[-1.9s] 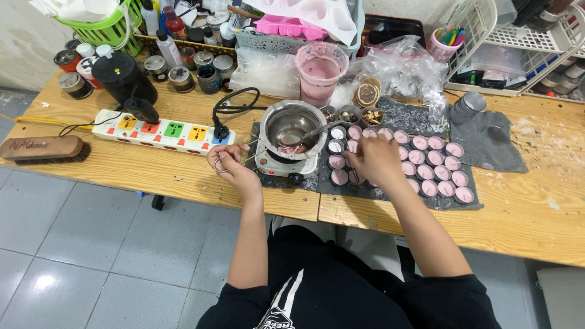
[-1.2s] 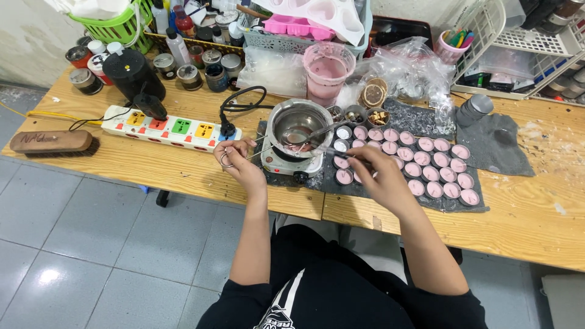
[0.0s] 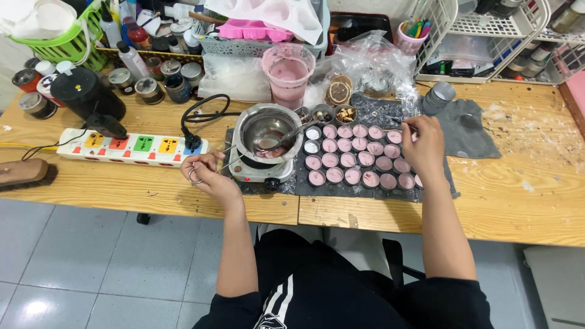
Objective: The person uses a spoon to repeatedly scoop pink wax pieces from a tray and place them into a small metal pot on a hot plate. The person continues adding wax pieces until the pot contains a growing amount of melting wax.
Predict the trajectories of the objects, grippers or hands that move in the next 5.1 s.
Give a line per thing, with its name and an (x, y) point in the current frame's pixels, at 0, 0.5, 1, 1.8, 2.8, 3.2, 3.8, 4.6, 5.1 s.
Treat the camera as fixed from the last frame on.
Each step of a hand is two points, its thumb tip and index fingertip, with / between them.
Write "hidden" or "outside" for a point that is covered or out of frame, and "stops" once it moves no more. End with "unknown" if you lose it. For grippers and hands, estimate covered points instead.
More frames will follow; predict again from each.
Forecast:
metal tweezers: (402, 123) (389, 120) (399, 120) (381, 129) (270, 150) (301, 123) (396, 93) (389, 106) (404, 98)
right hand: (404, 124)/(406, 124) (392, 122)/(393, 121) (390, 121)/(390, 116) (370, 126)/(377, 121) (275, 158)/(275, 150) (302, 129)/(303, 122) (388, 101)/(392, 92) (383, 111)/(386, 106) (393, 95)/(394, 101)

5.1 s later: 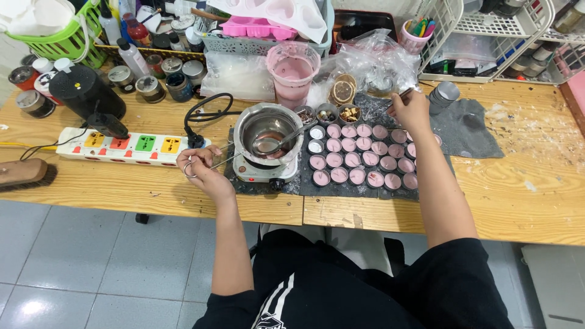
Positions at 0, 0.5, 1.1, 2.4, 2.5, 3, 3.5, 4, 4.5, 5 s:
metal spoon: (284, 141) (284, 141) (284, 141) (284, 141) (284, 141) (284, 141) (284, 141) (284, 141) (279, 126) (285, 145)
metal tweezers: (402, 97) (403, 98) (369, 107) (289, 138) (273, 141) (364, 129) (332, 156) (321, 171) stops
pink tealight in a metal cup: (334, 132) (334, 132) (334, 132) (276, 145) (271, 148) (269, 150) (269, 150) (269, 150) (266, 151) (264, 137)
right hand: (392, 94)/(392, 100) (398, 92)/(394, 105) (362, 107)/(365, 106) (291, 139)/(287, 130) (278, 148)/(273, 137) (362, 128)/(364, 119) (340, 172)/(328, 155) (315, 140)/(315, 118) (303, 133)/(297, 126) (303, 148)/(301, 144)

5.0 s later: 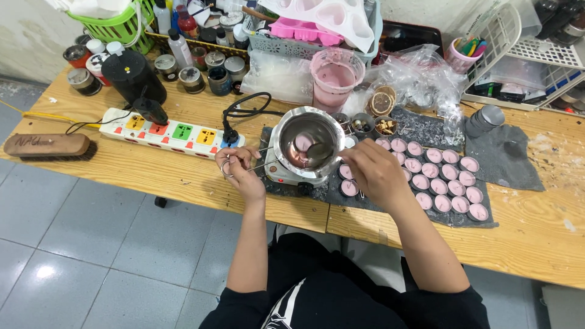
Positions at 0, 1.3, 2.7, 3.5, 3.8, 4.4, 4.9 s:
metal spoon: (327, 154) (331, 140) (307, 138) (318, 138) (317, 144) (321, 136) (308, 141)
pink tealight in a metal cup: (303, 142) (311, 151) (298, 147) (311, 150) (309, 149) (310, 147) (298, 152)
right hand: (344, 159)/(343, 155) (346, 151)/(347, 145) (322, 144)/(311, 131) (332, 147)/(326, 138) (332, 147)/(327, 141) (335, 144)/(328, 135) (328, 147)/(320, 139)

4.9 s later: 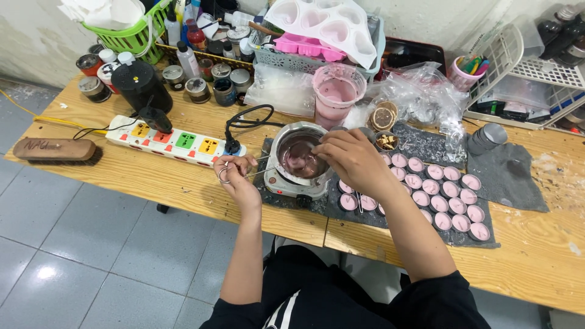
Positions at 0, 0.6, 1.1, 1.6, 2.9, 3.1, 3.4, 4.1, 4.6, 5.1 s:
metal spoon: (305, 153) (313, 146) (314, 152) (314, 161) (309, 158) (312, 147) (317, 147) (328, 152) (332, 150) (318, 145)
pink tealight in a metal cup: (296, 163) (303, 161) (304, 163) (307, 171) (303, 164) (303, 157) (310, 159) (301, 150) (300, 156) (297, 157)
right hand: (324, 159)/(317, 151) (330, 156)/(325, 148) (325, 158)/(325, 151) (330, 165)/(323, 159) (329, 160)/(322, 155) (329, 158)/(324, 151) (333, 155)/(328, 150) (341, 148)/(340, 147) (360, 135)/(352, 139) (329, 152)/(328, 148)

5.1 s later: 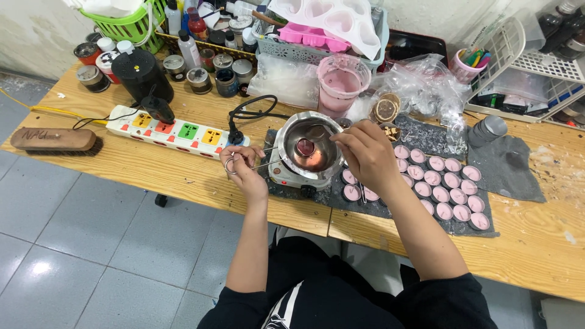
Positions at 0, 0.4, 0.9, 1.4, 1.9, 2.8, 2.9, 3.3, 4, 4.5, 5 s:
metal spoon: (325, 134) (319, 142) (333, 147) (329, 144) (314, 159) (334, 155) (333, 156) (328, 157) (331, 156) (331, 160) (322, 150)
pink tealight in a metal cup: (304, 147) (310, 148) (302, 158) (305, 159) (306, 155) (317, 150) (315, 156) (315, 158) (313, 154) (314, 157) (314, 160)
right hand: (336, 142)/(336, 138) (333, 157)/(327, 148) (346, 137)/(345, 138) (338, 150)/(338, 146) (321, 168)/(319, 161) (347, 169)/(342, 160) (345, 169)/(341, 161) (337, 167)/(333, 160) (339, 165)/(337, 161) (350, 171)/(345, 164) (342, 161)/(331, 152)

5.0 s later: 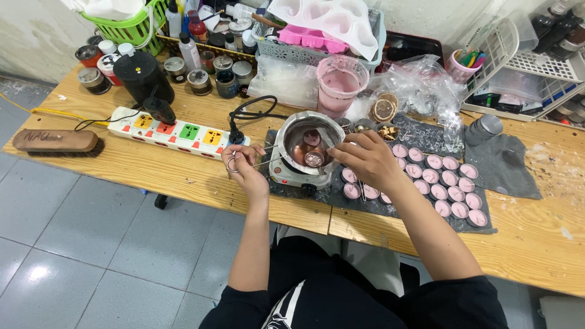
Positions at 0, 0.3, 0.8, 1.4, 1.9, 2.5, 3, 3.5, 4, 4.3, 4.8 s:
metal spoon: (321, 143) (330, 134) (327, 144) (334, 144) (329, 145) stops
metal tweezers: (362, 190) (362, 190) (362, 190) (362, 190) (361, 171) (347, 141) (328, 148) (346, 156) (365, 159) (364, 159) (360, 164)
pink tealight in a metal cup: (314, 159) (315, 157) (309, 160) (313, 163) (313, 163) (313, 163) (313, 161) (322, 157) (328, 155) stops
right hand: (341, 159)/(330, 150) (348, 149)/(342, 141) (336, 150)/(335, 145) (357, 148)/(359, 130) (354, 179)/(369, 184) (358, 145)/(352, 135) (332, 148)/(341, 145) (359, 168)/(353, 159) (362, 170)/(365, 164) stops

